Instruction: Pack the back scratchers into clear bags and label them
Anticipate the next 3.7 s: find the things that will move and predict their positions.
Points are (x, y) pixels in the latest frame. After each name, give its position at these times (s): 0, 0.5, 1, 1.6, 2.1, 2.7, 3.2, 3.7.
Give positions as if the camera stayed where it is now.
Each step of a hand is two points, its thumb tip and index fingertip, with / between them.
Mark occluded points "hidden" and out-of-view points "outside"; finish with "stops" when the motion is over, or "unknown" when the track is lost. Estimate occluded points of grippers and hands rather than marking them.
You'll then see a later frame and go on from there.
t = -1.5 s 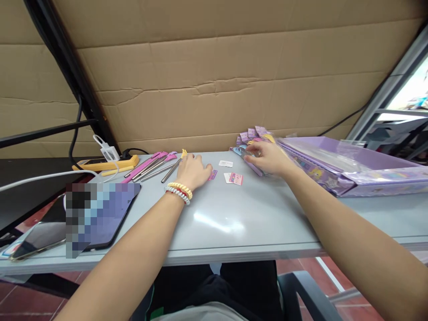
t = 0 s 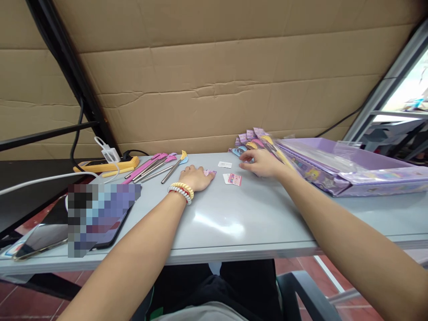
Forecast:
yellow telescopic back scratcher: (175, 168) (175, 168) (180, 160) (174, 160) (227, 151) (236, 147) (254, 147) (253, 146)
left hand: (217, 172)/(203, 173) (215, 171)/(202, 173) (188, 164)/(180, 161) (176, 166)/(172, 162) (211, 159)/(213, 156) (217, 158)/(207, 168) (206, 162)/(201, 166) (201, 187)/(187, 185)
right hand: (241, 165)/(240, 161) (237, 167)/(236, 165) (238, 165)/(238, 162) (239, 166)/(238, 163) (241, 145)/(241, 150) (248, 138)/(249, 147) (238, 150)/(238, 155) (236, 149)/(241, 157)

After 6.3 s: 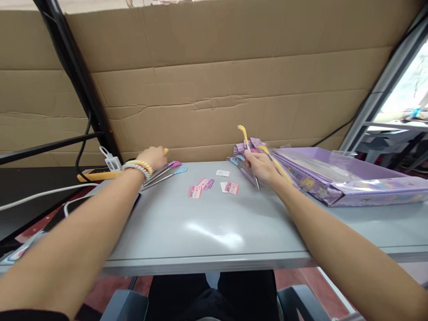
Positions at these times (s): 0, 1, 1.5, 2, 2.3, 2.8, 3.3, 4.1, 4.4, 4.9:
yellow telescopic back scratcher: (249, 156) (256, 159) (255, 159) (253, 161) (239, 160) (222, 172) (223, 174) (226, 171) (228, 173) (242, 165)
yellow handle sleeve: hidden (205, 174) (202, 169) (212, 170) (202, 168) (192, 167) (190, 175) (200, 173) (200, 176) (210, 175)
right hand: (243, 150)/(250, 166) (246, 151)/(240, 162) (245, 157)/(240, 160) (244, 159)/(234, 159) (239, 152)/(230, 161) (233, 176)/(236, 174) (231, 177)/(234, 179) (227, 173)/(233, 177) (228, 175)/(231, 177) (226, 172)/(221, 171)

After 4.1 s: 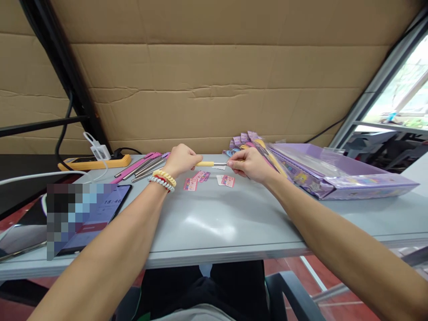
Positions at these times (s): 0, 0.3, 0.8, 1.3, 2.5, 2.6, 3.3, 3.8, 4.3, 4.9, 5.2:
yellow telescopic back scratcher: (224, 164) (226, 166) (241, 158) (253, 147) (237, 159) (238, 156) (231, 161) (232, 161) (231, 162) (230, 161) (226, 166)
yellow handle sleeve: (201, 164) (201, 167) (213, 166) (231, 151) (247, 181) (248, 178) (253, 178) hidden hidden hidden hidden
pink label card: (201, 177) (201, 177) (201, 177) (201, 177) (210, 166) (212, 165) (220, 170) (207, 174) (209, 179) stops
left hand: (202, 159)/(194, 170) (210, 163)/(194, 175) (224, 162)/(210, 177) (200, 172)/(194, 175) (208, 167)/(206, 167) (211, 167)/(209, 166) (221, 172)/(221, 170) (204, 174)/(204, 173) (205, 181)/(203, 179) (200, 176)/(198, 180) (201, 172)/(197, 180)
right hand: (225, 166)/(230, 171) (226, 168)/(228, 170) (224, 165)/(219, 164) (236, 147)/(236, 150) (230, 157)/(240, 168) (230, 155)/(237, 166) (222, 169)/(230, 173) (225, 165)/(239, 170) (226, 162)/(235, 174) (228, 165)/(233, 173) (226, 172)/(229, 175)

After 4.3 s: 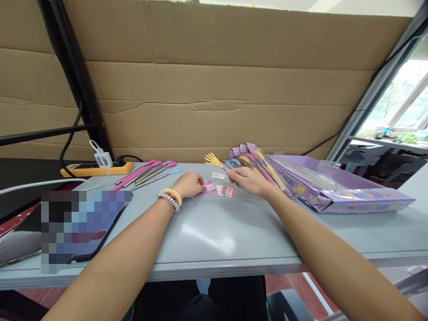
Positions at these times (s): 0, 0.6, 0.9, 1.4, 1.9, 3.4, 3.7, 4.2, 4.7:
yellow telescopic back scratcher: (231, 172) (230, 171) (226, 176) (226, 174) (227, 173) (230, 168) (227, 170) (221, 176) (228, 164)
yellow handle sleeve: hidden hidden hidden hidden hidden hidden hidden (234, 197) (212, 171)
left hand: (205, 190)/(203, 188) (200, 186)/(198, 189) (201, 181)/(197, 189) (212, 189)/(201, 191) (211, 196)/(202, 189) (209, 194)/(206, 189) (218, 173)/(213, 175) (216, 162)/(216, 171) (218, 170)/(221, 174)
right hand: (226, 172)/(235, 184) (227, 175)/(232, 183) (226, 182)/(228, 185) (229, 177)/(228, 182) (228, 176)/(228, 180) (227, 170)/(236, 178) (226, 174)/(232, 182) (218, 178)/(229, 185) (235, 156)/(233, 160)

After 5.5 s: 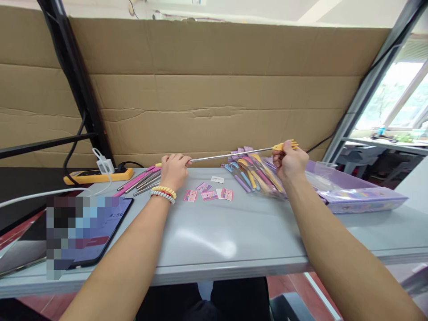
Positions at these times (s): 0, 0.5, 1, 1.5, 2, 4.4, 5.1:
yellow telescopic back scratcher: (227, 155) (259, 159) (244, 156) (211, 163) (210, 170) (225, 158) (208, 169)
yellow handle sleeve: (167, 164) (157, 162) (165, 163) (166, 165) (180, 171) (160, 168) (178, 171)
left hand: (182, 163)/(189, 163) (172, 163)/(177, 163) (184, 161)/(188, 162) (196, 163)/(194, 168) (210, 171)/(209, 174) (184, 165)/(187, 167) (212, 170)/(211, 174)
right hand: (289, 139)/(285, 146) (377, 159)/(363, 160) (330, 139)/(323, 147) (242, 155)/(243, 163) (223, 168)/(225, 173) unknown

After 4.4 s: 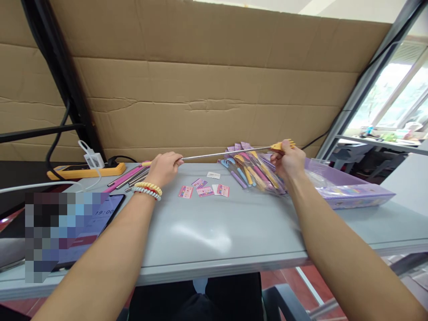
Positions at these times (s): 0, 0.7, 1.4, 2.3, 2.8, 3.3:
yellow telescopic back scratcher: (222, 153) (204, 164) (205, 164) (252, 155) (245, 152) (232, 151)
yellow handle sleeve: (153, 162) (172, 166) (178, 170) (148, 155) (143, 157) (154, 161)
left hand: (179, 159)/(182, 162) (208, 165)/(207, 169) (204, 165)/(205, 167) (167, 157)/(172, 157) (164, 157)/(168, 157) (181, 159)/(183, 163)

